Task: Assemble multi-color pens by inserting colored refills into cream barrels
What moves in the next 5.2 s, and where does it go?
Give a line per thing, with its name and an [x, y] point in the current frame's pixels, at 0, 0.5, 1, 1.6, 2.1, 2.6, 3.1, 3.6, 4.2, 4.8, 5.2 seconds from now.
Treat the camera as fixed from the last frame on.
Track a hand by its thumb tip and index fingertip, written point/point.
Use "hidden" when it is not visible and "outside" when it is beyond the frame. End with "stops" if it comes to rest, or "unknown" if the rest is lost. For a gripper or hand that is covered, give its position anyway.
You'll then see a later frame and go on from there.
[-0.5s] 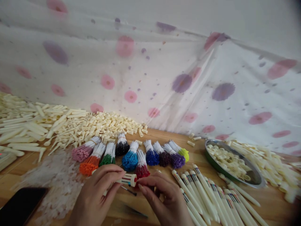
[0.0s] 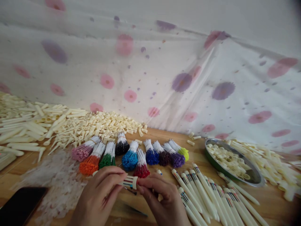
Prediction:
cream multi-color pen barrel: [122, 181] [125, 183] [125, 183] [125, 185] [126, 186] [128, 188] [118, 178] [117, 175] [119, 176] [114, 171] [104, 173]
blue pen refill: hidden hidden hidden hidden hidden hidden hidden hidden hidden [165, 141] [130, 170]
left hand: [118, 180]/[126, 179] [116, 189]/[127, 180] [116, 187]/[127, 182] [121, 184]/[128, 184] [121, 186]/[128, 187] [119, 192]/[129, 187] [117, 177]/[122, 179] [121, 175]/[118, 175] [122, 178]/[119, 178] [117, 173]/[116, 171] [117, 172]/[115, 162]
right hand: [140, 187]/[133, 186] [138, 187]/[133, 192] [140, 182]/[137, 197] [139, 187]/[135, 198] [139, 189]/[139, 201] [139, 193]/[137, 205] [148, 172]/[142, 170] [154, 159]/[157, 163] [159, 159]/[155, 153] [169, 151]/[164, 149] [143, 173]/[135, 174]

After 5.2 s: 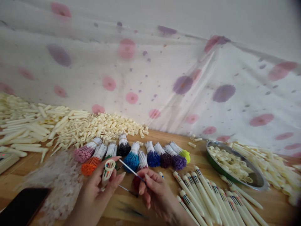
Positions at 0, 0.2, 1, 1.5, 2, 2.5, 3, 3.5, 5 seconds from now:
cream multi-color pen barrel: [106, 175] [103, 177] [109, 179] [118, 181] [120, 185] [120, 185] [121, 185] [124, 191] [126, 186]
blue pen refill: [132, 171] [125, 181] [132, 172] [147, 177] [141, 185] [142, 187] [141, 189] [137, 194] hidden
left hand: [119, 174]/[117, 164] [121, 173]/[117, 178] [122, 176]/[124, 174] [112, 180]/[127, 167] [110, 182]/[127, 169] [111, 184]/[127, 171] [112, 183]/[129, 172] [113, 187]/[133, 175] [119, 186]/[135, 171]
right hand: [145, 175]/[137, 176] [139, 180]/[130, 185] [153, 170]/[150, 171] [172, 178]/[171, 176] [163, 188]/[164, 185] [163, 194]/[164, 190] [162, 202]/[163, 197] [144, 206]/[140, 203] [141, 191]/[137, 189]

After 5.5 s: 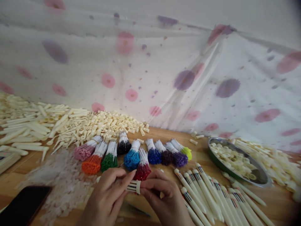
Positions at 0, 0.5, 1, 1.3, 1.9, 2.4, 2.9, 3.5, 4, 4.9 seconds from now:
cream multi-color pen barrel: [128, 186] [128, 186] [129, 186] [127, 186] [128, 187] [125, 182] [119, 175] stops
left hand: [120, 185]/[136, 170] [117, 187]/[136, 171] [119, 188]/[136, 172] [118, 187]/[135, 171] [121, 190]/[135, 172] [119, 181]/[131, 169] [124, 176]/[128, 168] [125, 174]/[124, 166] [125, 176]/[125, 168] [124, 176]/[127, 168]
right hand: [140, 188]/[134, 190] [138, 188]/[134, 188] [137, 191]/[136, 191] [141, 189]/[133, 197] [139, 191]/[138, 195] [141, 189]/[136, 185] [180, 146]/[180, 155] [178, 147]/[182, 156] [169, 154]/[168, 158] [166, 150]/[168, 148]

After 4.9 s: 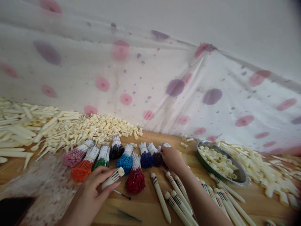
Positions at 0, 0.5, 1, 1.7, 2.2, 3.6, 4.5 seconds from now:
cream multi-color pen barrel: [111, 180] [111, 180] [111, 180] [111, 181] [111, 181] [116, 192] [117, 192]
dark brown pen refill: hidden hidden hidden hidden [160, 154] [138, 192] [135, 190]
left hand: [117, 181]/[120, 173] [117, 182]/[121, 174] [117, 182]/[121, 173] [117, 182]/[120, 174] [117, 182]/[121, 174] [122, 193]/[125, 184] [121, 193]/[125, 184]
right hand: [159, 154]/[160, 152] [161, 153]/[160, 155] [156, 160]/[158, 156] [157, 158]/[158, 155] [156, 159]/[156, 158] [146, 188]/[154, 200] [142, 194]/[136, 191]

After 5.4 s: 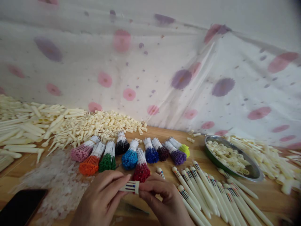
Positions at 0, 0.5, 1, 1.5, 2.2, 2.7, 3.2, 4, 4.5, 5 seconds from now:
cream multi-color pen barrel: [124, 186] [124, 187] [125, 186] [120, 183] [115, 178] [118, 181] [119, 183] [119, 185] [112, 174] [112, 174]
dark metal tweezers: [135, 208] [135, 208] [135, 208] [135, 208] [151, 180] [142, 189] [143, 191] [144, 192] [140, 198] [136, 206]
right hand: [138, 190]/[132, 193] [139, 189]/[133, 197] [139, 186]/[135, 188] [134, 206]/[137, 197] [159, 181]/[154, 176] [145, 191]/[144, 191] [148, 191]/[145, 194] [149, 195]/[146, 191] [138, 198]/[136, 198] [187, 147]/[186, 151]

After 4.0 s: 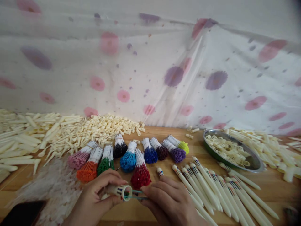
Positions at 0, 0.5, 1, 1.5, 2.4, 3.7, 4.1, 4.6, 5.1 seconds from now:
cream multi-color pen barrel: [116, 190] [109, 180] [109, 179] [109, 181] [112, 181] [114, 186] [118, 191] [122, 196] [117, 193]
purple pen refill: hidden hidden hidden hidden [182, 156] [151, 181] [142, 190] [138, 197] [134, 190]
dark metal tweezers: [140, 195] [136, 203] [131, 212] [131, 212] [131, 212] [131, 212] [131, 212] [131, 212] [135, 207]
left hand: [122, 195]/[124, 186] [117, 179]/[109, 179] [118, 179]/[111, 176] [119, 179]/[112, 178] [108, 181]/[115, 181] [115, 185]/[119, 185] [118, 187]/[124, 189] [121, 192]/[127, 195] [119, 191]/[121, 192]
right hand: [145, 199]/[142, 194] [139, 200]/[138, 201] [185, 144]/[184, 149] [181, 150]/[178, 150] [188, 157]/[187, 160] [172, 183]/[172, 190] [163, 190]/[162, 198] [143, 201]/[139, 203] [141, 209]/[143, 198]

